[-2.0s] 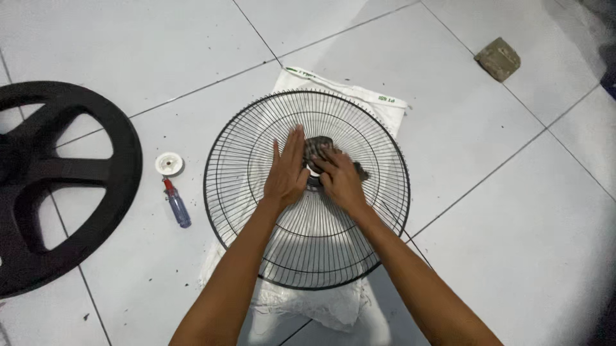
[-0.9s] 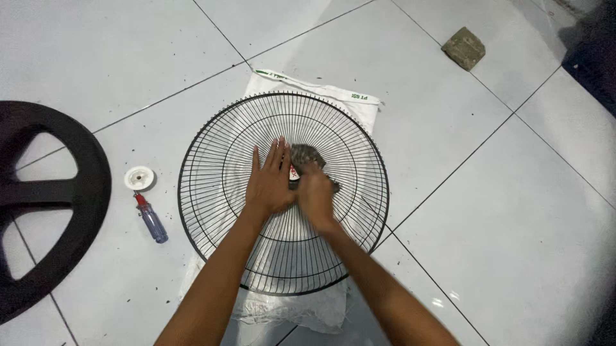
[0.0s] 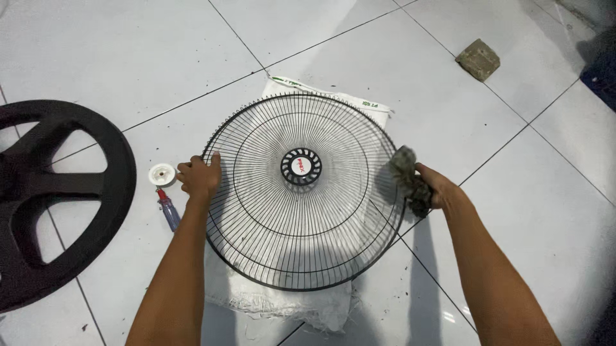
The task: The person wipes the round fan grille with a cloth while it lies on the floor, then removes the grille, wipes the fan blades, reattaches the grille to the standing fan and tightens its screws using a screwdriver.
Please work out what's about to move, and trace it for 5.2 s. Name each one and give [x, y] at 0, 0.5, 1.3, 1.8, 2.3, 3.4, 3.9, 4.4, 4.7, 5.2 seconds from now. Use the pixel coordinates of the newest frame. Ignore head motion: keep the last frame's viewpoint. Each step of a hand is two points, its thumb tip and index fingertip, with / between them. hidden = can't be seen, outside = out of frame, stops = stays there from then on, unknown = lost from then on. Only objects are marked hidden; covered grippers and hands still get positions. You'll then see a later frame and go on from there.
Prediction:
black wire front fan grille with logo cap: [301, 168] [284, 133] [293, 109] [289, 102] [274, 92] [276, 91] [272, 96] [276, 96] [281, 102] [292, 101]
dark checkered cloth: [410, 180] [417, 96] [401, 11] outside [294, 135] [293, 122] [314, 50] [239, 189] [291, 2] [202, 208]
left hand: [218, 152]/[200, 159] [152, 143]/[155, 156] [90, 26]/[102, 56] outside outside outside [147, 5]/outside [155, 3]/outside outside outside
right hand: [414, 167]/[406, 180] [422, 86]/[417, 96] outside outside [288, 149]/[280, 128] [290, 137]/[292, 113] [314, 60]/[334, 36] [257, 187]/[234, 180] [301, 49]/[298, 1] [220, 217]/[200, 215]

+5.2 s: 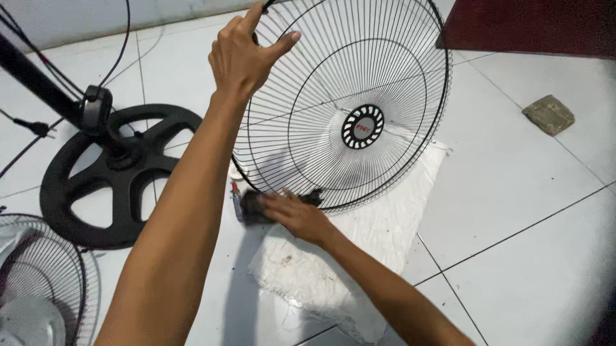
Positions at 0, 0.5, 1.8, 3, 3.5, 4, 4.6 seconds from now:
black wire front fan grille with logo cap: [362, 126] [353, 121] [351, 126] [406, 121] [355, 134] [356, 154] [362, 170]
dark checkered cloth: [268, 206] [320, 70] [412, 144] [446, 154] [453, 168] [450, 186] [459, 207]
left hand: [299, 40]/[264, 6] [297, 39]/[261, 10] [274, 50]/[237, 28] [339, 130]/[332, 76] [273, 143]/[270, 125] [261, 166]/[258, 149] [280, 182]/[275, 171]
right hand: [280, 217]/[265, 211] [335, 94]/[321, 64] [423, 152]/[439, 130] [476, 142]/[444, 136] [478, 166]/[456, 153] [457, 192]/[454, 173] [469, 199]/[465, 196]

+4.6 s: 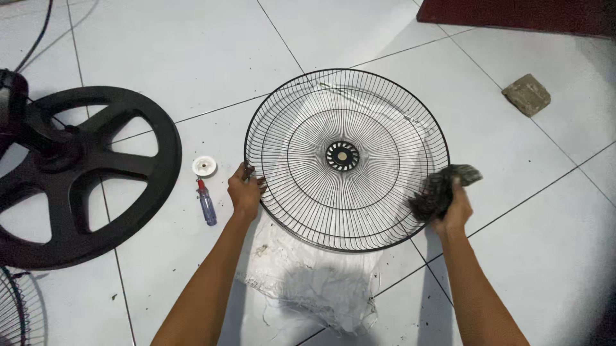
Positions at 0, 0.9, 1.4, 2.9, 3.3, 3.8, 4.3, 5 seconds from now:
black wire front fan grille with logo cap: [343, 157] [344, 173] [344, 172] [344, 170] stops
dark checkered cloth: [441, 192] [344, 106] [343, 112] [327, 147] [343, 115] [348, 111] [355, 107] [338, 147]
left hand: [254, 174]/[248, 161] [351, 211]/[322, 167] stops
right hand: [450, 184]/[447, 180] [349, 117]/[344, 99] [348, 122]/[342, 112] [343, 140]/[338, 136] [343, 133]/[335, 114] [357, 130]/[347, 112] [351, 130]/[353, 104] [346, 170]/[333, 156]

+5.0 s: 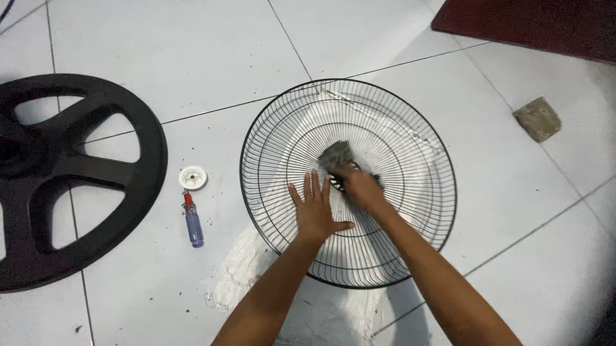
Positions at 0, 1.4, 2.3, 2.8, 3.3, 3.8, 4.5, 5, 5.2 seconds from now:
black wire front fan grille with logo cap: [346, 178] [339, 146] stops
dark checkered cloth: [341, 161] [236, 220] [223, 215] stops
silver three-blade fan propeller: hidden outside outside outside outside outside outside [88, 197] [162, 161]
left hand: [353, 230]/[325, 178] [224, 204]/[228, 206] outside/[36, 218] outside outside outside outside [16, 218]/[61, 201] [94, 173]/[126, 160]
right hand: [347, 185]/[334, 168] [227, 201]/[226, 194] [64, 201]/[41, 205] outside outside outside [13, 301]/[10, 273] [144, 238]/[138, 198] [210, 209]/[200, 164]

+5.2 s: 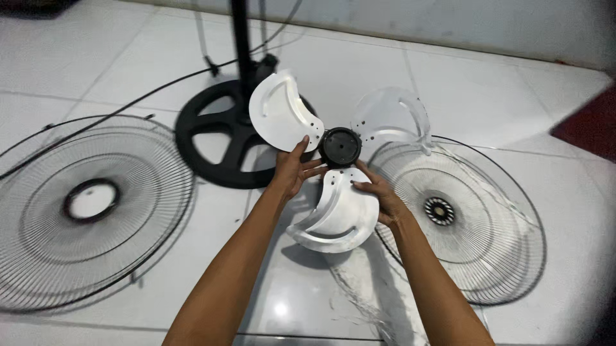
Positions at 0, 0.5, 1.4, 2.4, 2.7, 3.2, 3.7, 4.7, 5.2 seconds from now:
silver three-blade fan propeller: [340, 147] [456, 172] [441, 192] [415, 154] stops
black wire rear fan grille with open center ring: [91, 201] [91, 201] [91, 201] [91, 201] [91, 201] [91, 201] [91, 201] [109, 179] [99, 125]
left hand: [307, 138]/[311, 142] [411, 175]/[408, 179] [410, 209]/[410, 207] [397, 188]/[398, 194] [356, 157]/[359, 158] [245, 132]/[256, 131] [153, 163]/[164, 159] [12, 252]/outside outside
right hand: [355, 186]/[350, 161] [457, 207]/[465, 185] [441, 216]/[450, 205] [462, 217]/[463, 211] [429, 176]/[428, 168] [297, 143]/[296, 136] [197, 177]/[198, 177] [193, 172]/[187, 164] [212, 144]/[200, 121]

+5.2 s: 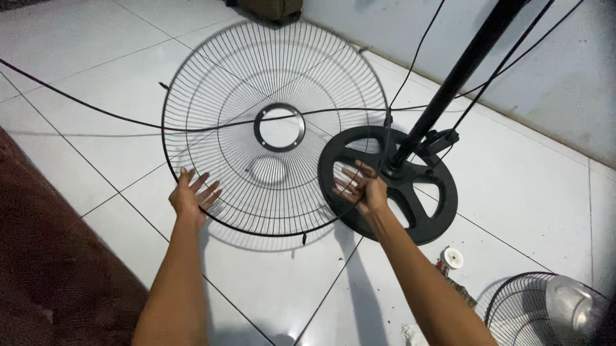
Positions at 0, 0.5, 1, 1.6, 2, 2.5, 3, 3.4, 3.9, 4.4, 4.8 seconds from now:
black wire rear fan grille with open center ring: [279, 128] [297, 54] outside outside outside outside outside outside outside outside outside
left hand: [183, 170]/[195, 173] [175, 122]/[200, 117] [209, 48]/[239, 43] outside outside outside outside outside outside outside outside
right hand: [359, 187]/[357, 162] [405, 140]/[407, 101] [534, 89]/[550, 35] outside unknown

